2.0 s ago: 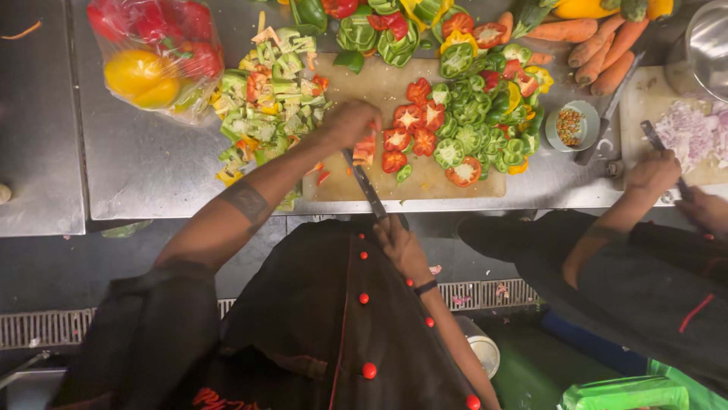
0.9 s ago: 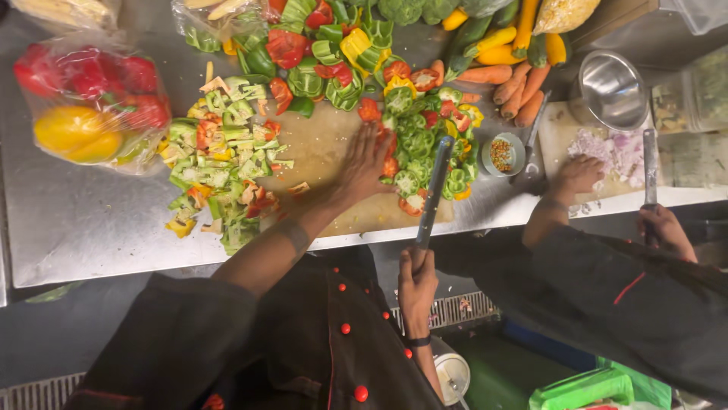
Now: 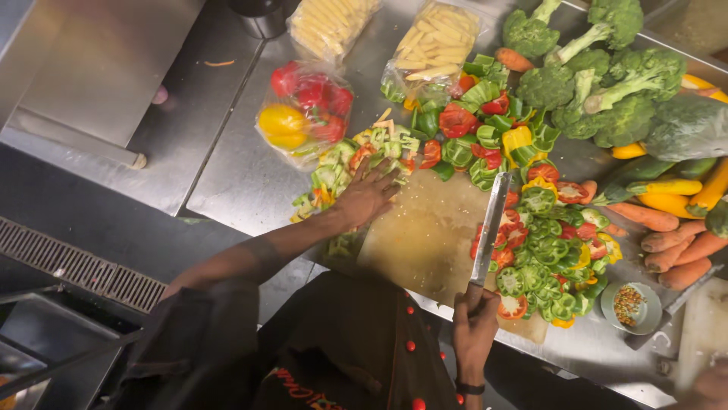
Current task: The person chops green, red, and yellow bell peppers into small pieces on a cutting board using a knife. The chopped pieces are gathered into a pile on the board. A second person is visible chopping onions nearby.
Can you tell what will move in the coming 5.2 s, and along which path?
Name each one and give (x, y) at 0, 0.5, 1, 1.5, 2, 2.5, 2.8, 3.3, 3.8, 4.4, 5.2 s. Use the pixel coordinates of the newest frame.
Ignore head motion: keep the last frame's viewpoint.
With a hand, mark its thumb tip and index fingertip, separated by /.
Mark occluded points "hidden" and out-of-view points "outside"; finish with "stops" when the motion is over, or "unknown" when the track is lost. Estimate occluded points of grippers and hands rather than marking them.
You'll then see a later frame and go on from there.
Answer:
long kitchen knife: (487, 243) (486, 240) (499, 226) (499, 205) (525, 215) (519, 199) (510, 204) (522, 204) (530, 211) (532, 234) (441, 283)
bag of baby corn: (432, 48) (465, 24) outside outside outside outside outside outside outside outside hidden
small green bell pepper: hidden hidden hidden hidden hidden hidden hidden hidden (486, 103) (513, 109) (432, 248)
pile of large pepper chunks: (478, 125) (478, 125) (478, 125) (478, 125) (497, 113) (506, 96) (495, 81) (496, 51) (494, 15) (434, 136) (434, 136)
left hand: (389, 205)/(397, 184) (424, 74)/(439, 37) outside (454, 11)/(469, 4) (475, 56)/(482, 25) (472, 115)/(498, 81) (440, 96)/(469, 72) (485, 166)/(516, 140) (454, 67)/(471, 55) (501, 124)/(523, 93) (427, 263)/(442, 239)
right hand: (461, 297)/(474, 298) (467, 293)/(481, 288) (476, 277)/(491, 275) (484, 262)/(498, 260) (500, 266)/(513, 264) (497, 255)/(511, 253) (491, 256)/(506, 255) (498, 256)/(512, 255) (503, 263)/(519, 260) (496, 279)/(510, 281) (426, 334)/(437, 336)

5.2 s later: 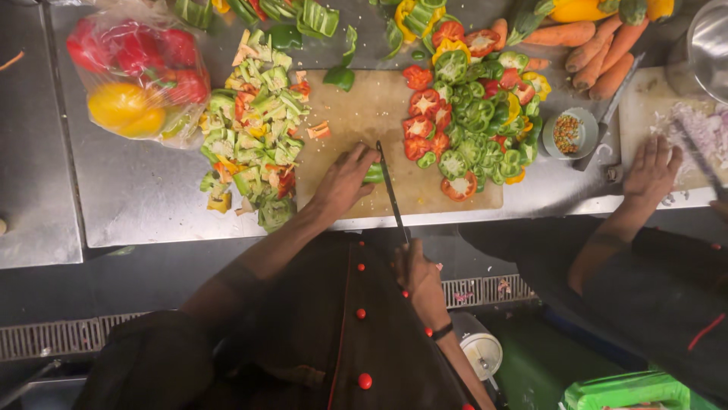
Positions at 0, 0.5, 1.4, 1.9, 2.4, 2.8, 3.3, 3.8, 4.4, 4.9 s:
long kitchen knife: (394, 203) (387, 219) (383, 199) (381, 215) (389, 202) (387, 222) (380, 226) (370, 199) (374, 227) (367, 234)
small green bell pepper: (371, 173) (362, 168) (368, 178) (355, 178) (349, 178) (352, 179) (350, 180) (348, 183) (351, 183) (345, 177)
left hand: (372, 190)/(376, 160) (368, 182)/(361, 146) (369, 194)/(364, 165) (353, 192)/(345, 167) (351, 194)/(337, 163) (348, 183)/(347, 168) (344, 180)/(340, 167) (343, 182)/(338, 174) (336, 174)/(333, 166) (329, 169)/(325, 157)
right hand: (398, 255)/(408, 251) (390, 264)/(404, 251) (385, 244)/(398, 234) (391, 262)/(403, 257) (391, 249)/(401, 246) (406, 275)/(415, 270) (404, 282)/(410, 272) (376, 245)/(377, 241) (390, 275)/(391, 279) (385, 277)/(385, 281)

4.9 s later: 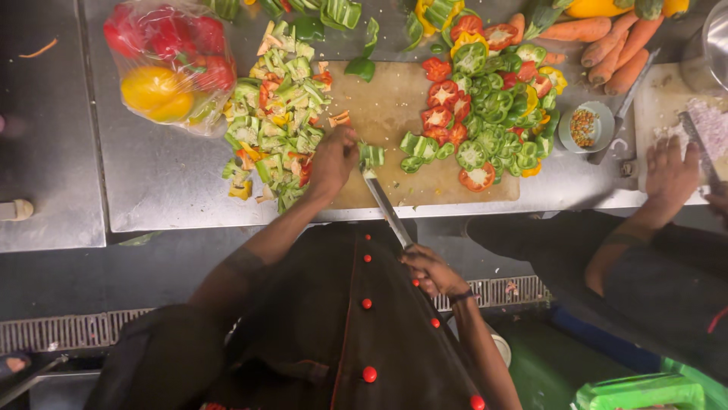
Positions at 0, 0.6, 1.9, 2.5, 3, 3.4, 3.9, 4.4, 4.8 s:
long kitchen knife: (389, 213) (447, 185) (395, 155) (378, 172) (392, 190) (394, 175) (416, 165) (426, 160) (421, 156)
small green bell pepper: (370, 155) (403, 122) (381, 155) (376, 152) (385, 121) hidden hidden hidden hidden
pile of large pepper chunks: (313, 11) (313, 11) (313, 11) (313, 11) (313, 11) outside outside outside outside
left hand: (354, 146)/(352, 134) (410, 116)/(408, 102) (373, 157)/(370, 148) (368, 155)/(364, 150) (383, 117)/(387, 109) outside (372, 10)/outside (441, 45)/(478, 13) (397, 14)/outside
right hand: (406, 256)/(405, 260) (429, 232)/(442, 233) (394, 198)/(401, 200) (384, 210)/(387, 215) (402, 232)/(410, 227) (415, 219)/(424, 216) (422, 215)/(431, 210) (431, 209)/(440, 203) (433, 207)/(441, 200)

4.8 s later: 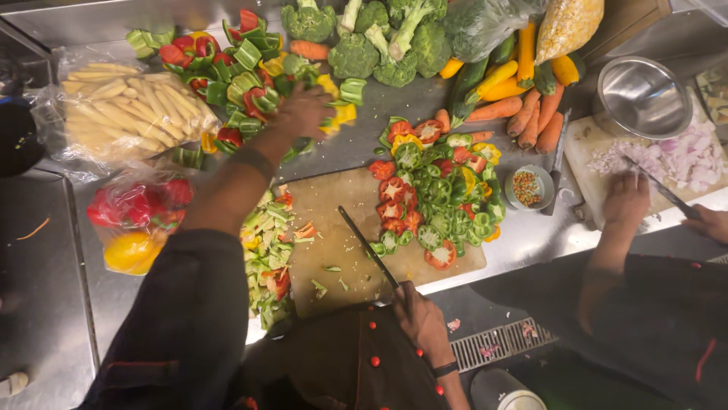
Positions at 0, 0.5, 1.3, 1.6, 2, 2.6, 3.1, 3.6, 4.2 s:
long kitchen knife: (372, 253) (373, 235) (373, 260) (365, 272) (348, 291) (348, 291) (354, 280) (338, 262) (365, 250)
pile of pale pepper scraps: (267, 253) (267, 253) (267, 253) (267, 253) (267, 253) (267, 253) (267, 253) (267, 253) (222, 271)
left hand: (321, 140)/(332, 115) (310, 107)/(310, 78) (388, 111)/(389, 105) (315, 56)/(292, 18) (261, 158)/(231, 133) (274, 281)/(254, 258) (318, 362)/(307, 346) (355, 331)/(350, 315) (252, 246)/(243, 231)
right hand: (396, 299)/(402, 289) (393, 288)/(396, 269) (402, 304)/(404, 289) (390, 309)/(394, 290) (376, 324)/(376, 298) (379, 330)/(378, 306) (389, 322)/(386, 296) (366, 309)/(370, 298) (382, 309)/(384, 300)

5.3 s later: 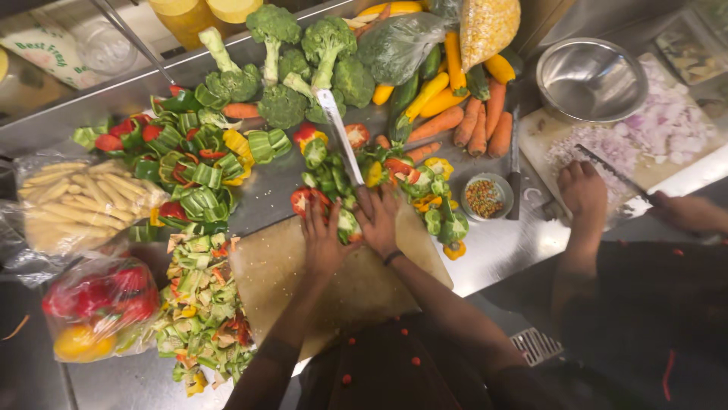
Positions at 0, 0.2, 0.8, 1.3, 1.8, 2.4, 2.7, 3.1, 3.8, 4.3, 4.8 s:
long kitchen knife: (345, 148) (336, 133) (421, 178) (407, 179) (429, 172) (435, 173) (388, 184) (427, 186) (451, 204) (438, 213) (398, 278)
pile of round pepper slices: (364, 182) (353, 148) (352, 137) (343, 145) (339, 148) (335, 150) (333, 150) (321, 167) stops
left hand: (364, 240)/(336, 197) (354, 197)/(317, 156) (457, 238)/(468, 227) (407, 179)/(415, 168) (435, 182)/(437, 152) (432, 154)/(438, 132) (402, 151)/(396, 121) (426, 178)/(431, 172) (402, 207)/(403, 185) (341, 196)/(329, 176) (271, 133)/(239, 136)
right hand: (357, 207)/(366, 188) (353, 188)/(359, 167) (433, 240)/(439, 223) (433, 242)/(436, 227) (446, 235)/(449, 221) (450, 235)/(454, 225) (423, 244)/(428, 230) (434, 243)/(437, 238) (451, 268)/(456, 259) (454, 290)/(459, 280) (415, 330)/(424, 322)

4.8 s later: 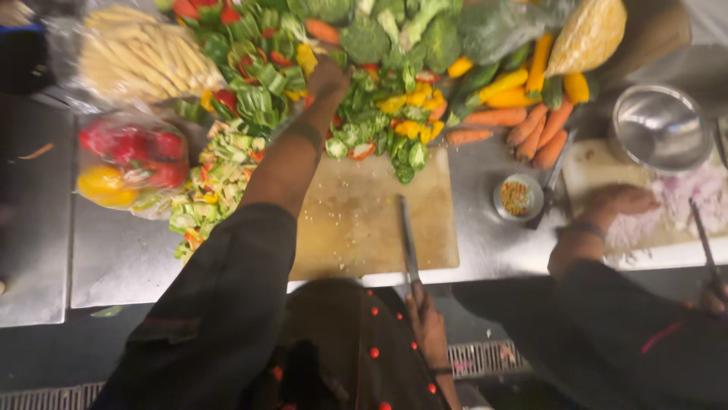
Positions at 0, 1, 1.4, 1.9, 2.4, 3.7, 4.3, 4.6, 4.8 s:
long kitchen knife: (409, 251) (301, 267) (387, 235) (362, 234) (359, 249) (345, 248) (341, 257) (348, 262) (351, 263)
green bell pepper end piece: hidden (273, 103) (337, 205) (342, 208) (335, 209) (325, 214) (311, 228) (316, 232) (317, 232)
left hand: (352, 67)/(320, 56) (268, 109)/(257, 97) (334, 206)/(330, 193) (338, 216)/(338, 199) (330, 218)/(327, 207) (319, 220)/(314, 212) (307, 238)/(303, 232) (311, 241)/(307, 234) (312, 241)/(309, 235)
right hand: (407, 301)/(416, 299) (329, 298)/(331, 281) (380, 288)/(389, 287) (367, 289)/(378, 282) (364, 301)/(375, 298) (366, 300)/(374, 291) (366, 306)/(372, 287) (380, 318)/(384, 290) (387, 327)/(389, 296)

